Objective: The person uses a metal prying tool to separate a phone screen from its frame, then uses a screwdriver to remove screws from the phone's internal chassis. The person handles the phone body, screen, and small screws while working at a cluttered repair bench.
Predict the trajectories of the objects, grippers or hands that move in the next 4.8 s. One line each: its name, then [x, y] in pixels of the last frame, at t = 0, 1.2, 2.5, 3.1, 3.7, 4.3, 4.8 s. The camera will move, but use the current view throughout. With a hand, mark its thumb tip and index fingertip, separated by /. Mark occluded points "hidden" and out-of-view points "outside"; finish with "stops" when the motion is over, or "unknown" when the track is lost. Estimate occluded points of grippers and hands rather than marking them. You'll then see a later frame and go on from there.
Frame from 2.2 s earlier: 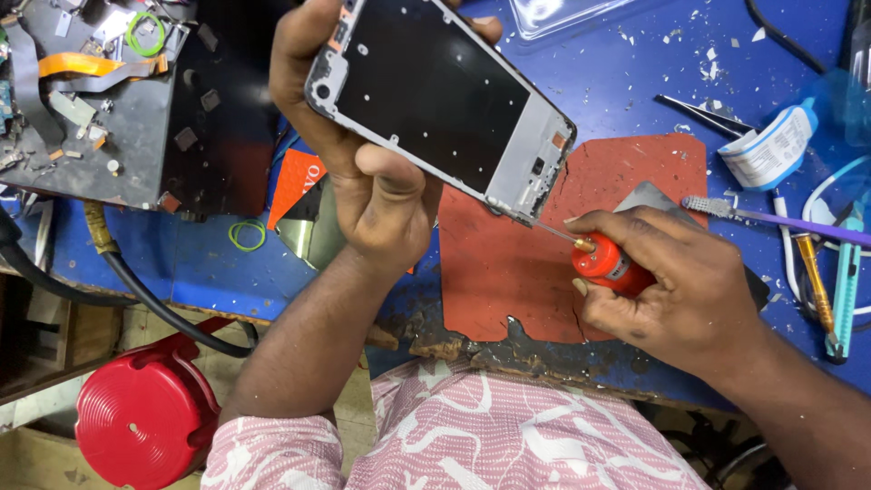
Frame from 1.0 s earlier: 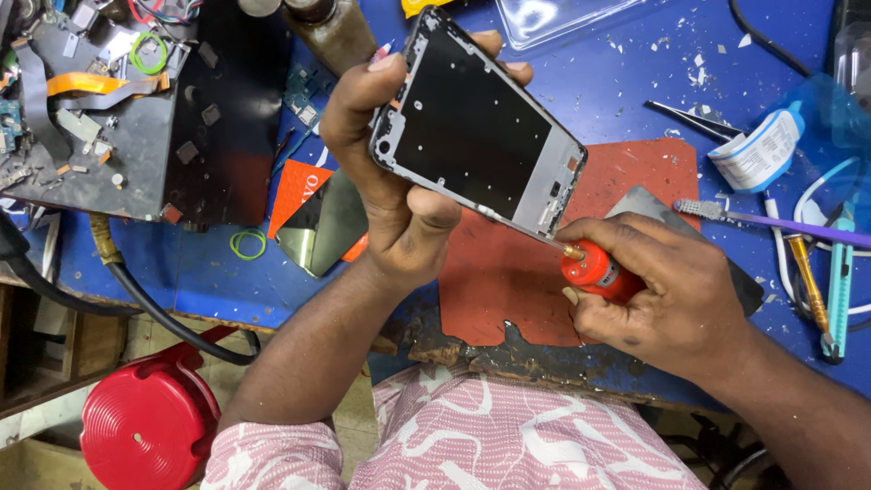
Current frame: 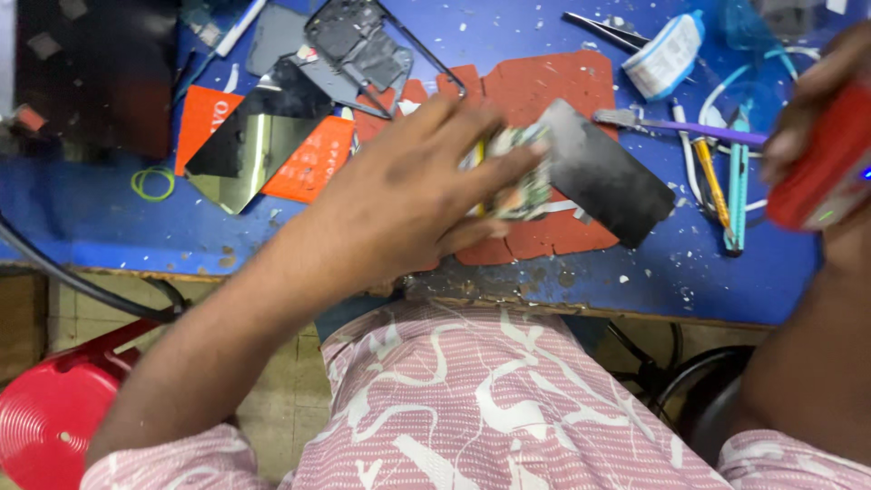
silver and black phone chassis: [506, 174] [414, 196] stops
red rotary tool with long metal tip: [827, 163] [450, 277] [473, 286] [467, 325] [470, 341] [451, 340] [445, 296]
thin silver metal blade: [555, 207] [555, 207] [528, 197] [651, 101] [546, 213] [609, 177] [607, 174]
left hand: [501, 231]/[544, 151] [463, 276]/[469, 210] [499, 299]/[498, 239] [496, 335]/[495, 271] [491, 306]/[529, 286] [457, 281]/[512, 298] [424, 262]/[469, 248]
right hand: [822, 111]/[816, 55] [607, 210]/[656, 136] [568, 196]/[566, 187] [678, 125]/[682, 135] [579, 221]/[575, 214] [638, 200]/[652, 218] [585, 209]/[589, 172]

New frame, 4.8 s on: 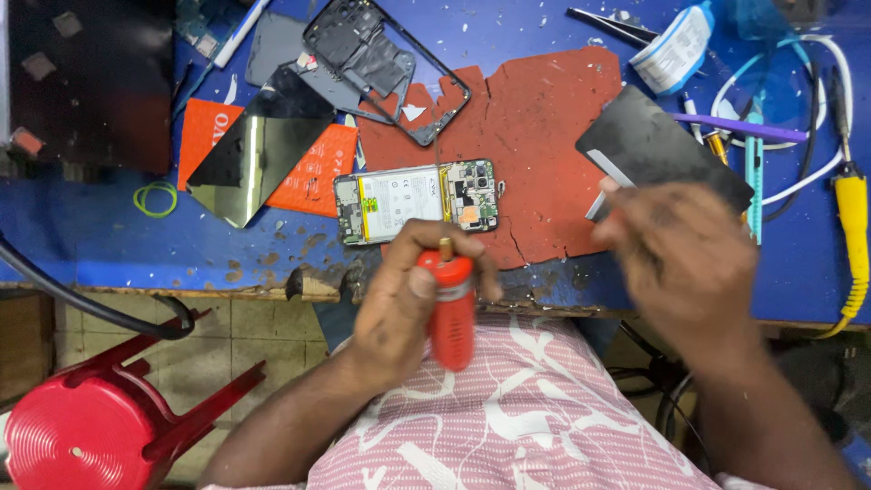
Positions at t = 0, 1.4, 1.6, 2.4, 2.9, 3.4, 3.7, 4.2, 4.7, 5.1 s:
silver and black phone chassis: [415, 201] [405, 144] [457, 120] [438, 142] [435, 145] [438, 148] [439, 151] [443, 155] stops
red rotary tool with long metal tip: [449, 306] [695, 155] [680, 60] [606, 65] [599, 70] [594, 76] [592, 84] [583, 90] [575, 93] [574, 93]
left hand: [426, 273]/[474, 255] [289, 60]/outside [360, 1]/outside [367, 16]/[489, 43] [368, 15]/[487, 50] [374, 18]/[486, 59] [375, 25]/[487, 61] [382, 31]/[491, 64] [386, 30]/[501, 66] [386, 29]/[502, 68]
right hand: [593, 210]/[596, 172] [629, 174]/[674, 92] [625, 89]/[674, 10] [597, 79]/[596, 23] [595, 85]/[591, 26] [590, 87]/[586, 28] [593, 92]/[587, 39] [583, 104]/[584, 43] [573, 103]/[573, 45] [572, 105]/[575, 46]

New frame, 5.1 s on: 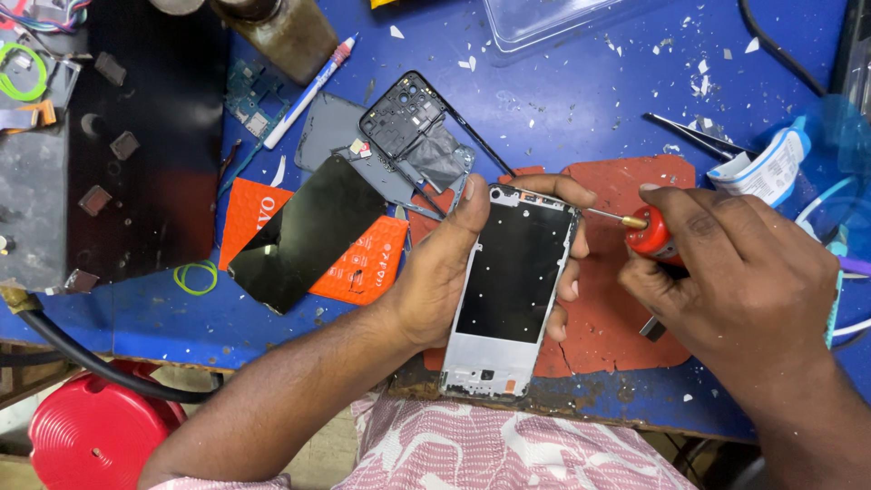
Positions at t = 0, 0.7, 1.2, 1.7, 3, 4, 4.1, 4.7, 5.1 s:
silver and black phone chassis: [509, 291] [511, 293] [513, 294] [513, 296] [473, 302] [457, 302] [456, 302] [444, 306] [441, 308]
red rotary tool with long metal tip: [653, 234] [648, 237] [641, 238] [641, 238] [718, 230] [712, 239] [708, 241] [685, 249] [655, 260]
left hand: [462, 170]/[580, 206] [468, 174]/[583, 211] [473, 175]/[586, 214] [474, 174]/[588, 213] [515, 201]/[553, 253] [507, 198]/[537, 263] [505, 199]/[531, 264] [515, 232]/[520, 271] [532, 246]/[526, 267]
right hand: [648, 241]/[662, 190] [643, 243]/[658, 193] [630, 242]/[647, 193] [631, 246]/[647, 198] [711, 233]/[701, 188] [709, 242]/[699, 200] [703, 241]/[693, 202] [677, 252]/[668, 210] [658, 263]/[635, 220]

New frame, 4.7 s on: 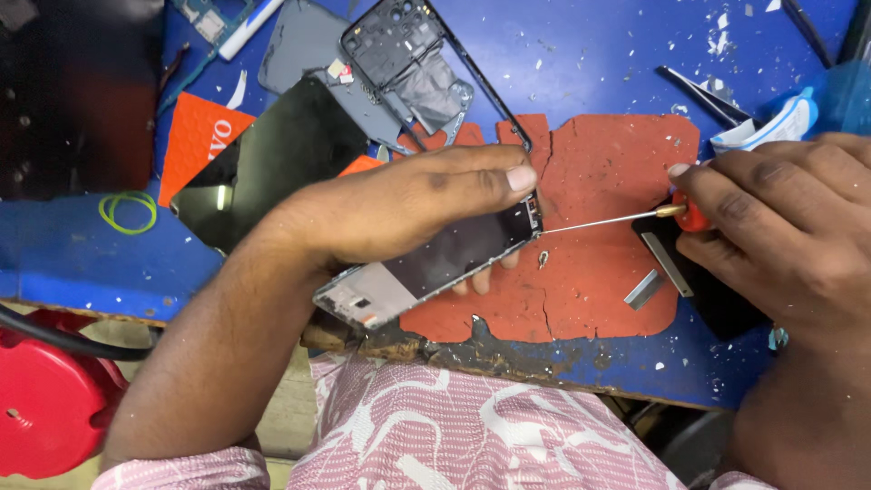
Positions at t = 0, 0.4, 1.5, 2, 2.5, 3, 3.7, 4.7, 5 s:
silver and black phone chassis: [433, 259] [425, 263] [427, 261] [422, 265] [430, 259] [437, 253] [443, 245] stops
red rotary tool with long metal tip: [691, 212] [660, 222] [650, 239] [641, 251] [620, 258] [601, 266] [579, 274] [559, 280] [589, 267]
left hand: [524, 177]/[519, 225] [537, 197]/[521, 224] [527, 190]/[526, 227] [529, 193]/[521, 244] [536, 193]/[548, 208] [532, 191]/[551, 183] [536, 179]/[553, 174] [531, 161]/[543, 203] [528, 159]/[533, 203]
right hand: [680, 217]/[683, 168] [660, 227]/[646, 177] [646, 251]/[646, 210] [632, 265]/[635, 219] [614, 278]/[613, 227] [598, 285]/[593, 236] [572, 275]/[571, 244] [560, 292]/[556, 254] [585, 272]/[584, 240]

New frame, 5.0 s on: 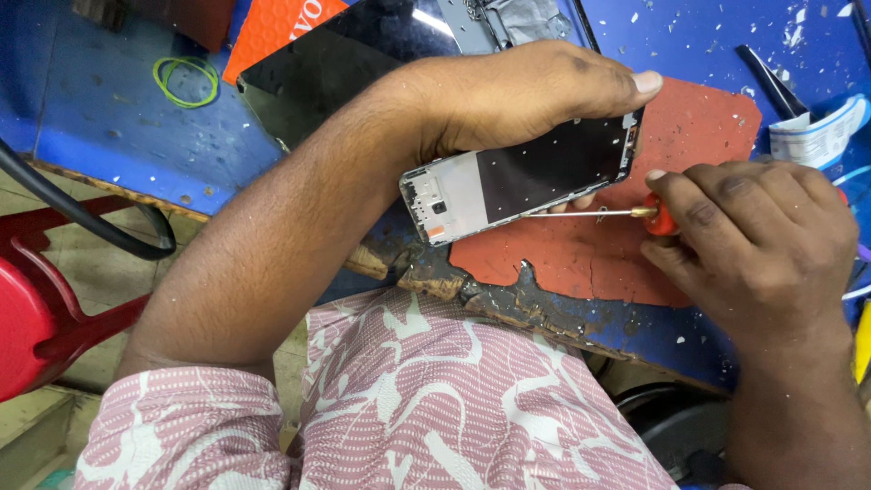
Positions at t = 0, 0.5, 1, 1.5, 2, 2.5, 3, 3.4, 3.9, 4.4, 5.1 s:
silver and black phone chassis: [520, 174] [524, 165] [525, 162] [527, 161] [531, 155] [536, 142] [561, 81] [558, 58] stops
red rotary tool with long metal tip: [661, 216] [653, 221] [641, 223] [627, 227] [611, 230] [599, 236] [616, 241] [624, 244] [616, 239] [606, 238] [596, 236]
left hand: [645, 85]/[620, 144] [664, 64]/[629, 142] [656, 56]/[628, 133] [657, 50]/[632, 129] [657, 48]/[628, 118] [642, 21]/[622, 107] outside/[657, 15] outside outside outside outside
right hand: [650, 225]/[668, 185] [638, 219]/[665, 186] [627, 227]/[650, 189] [619, 236]/[639, 196] [605, 242]/[616, 197] [592, 239]/[607, 201] [613, 258]/[623, 210] [623, 251]/[637, 207] [611, 245]/[628, 206] [607, 244]/[620, 198] [592, 242]/[608, 195]

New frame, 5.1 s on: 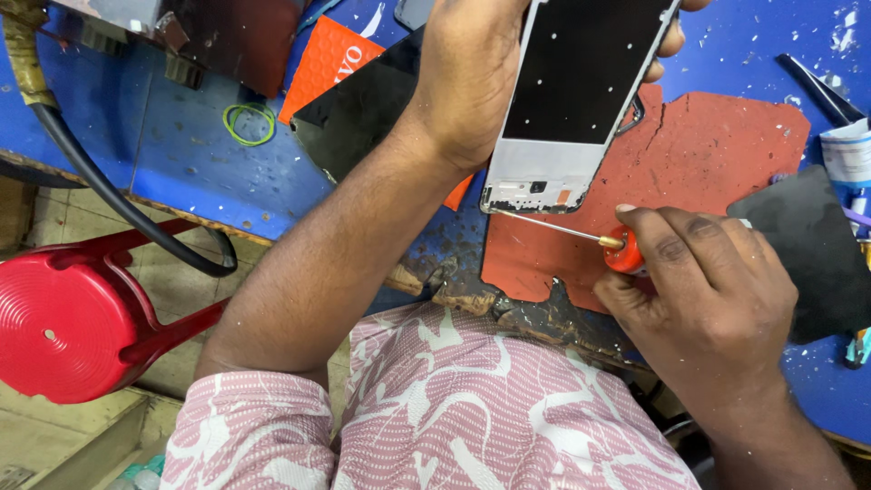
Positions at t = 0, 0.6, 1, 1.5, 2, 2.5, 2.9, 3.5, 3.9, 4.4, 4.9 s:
silver and black phone chassis: [577, 87] [551, 62] [503, 31] [450, 13] [445, 11] [443, 6] [443, 4] [503, 8] [472, 7] hidden hidden
red rotary tool with long metal tip: [626, 253] [627, 256] [624, 259] [611, 267] [602, 266] [597, 261] [590, 260] [622, 277] [608, 272] [595, 266] [585, 259]
left hand: outside outside outside outside outside outside [195, 2]/outside outside [181, 33]/outside unknown
right hand: [623, 259]/[636, 213] [628, 266]/[638, 214] [616, 270]/[636, 219] [592, 279]/[612, 228] [582, 280]/[601, 223] [577, 276]/[596, 217] [570, 277]/[588, 219] [579, 289]/[623, 227] [589, 275]/[615, 223] [572, 272]/[600, 218] [563, 266]/[592, 209]

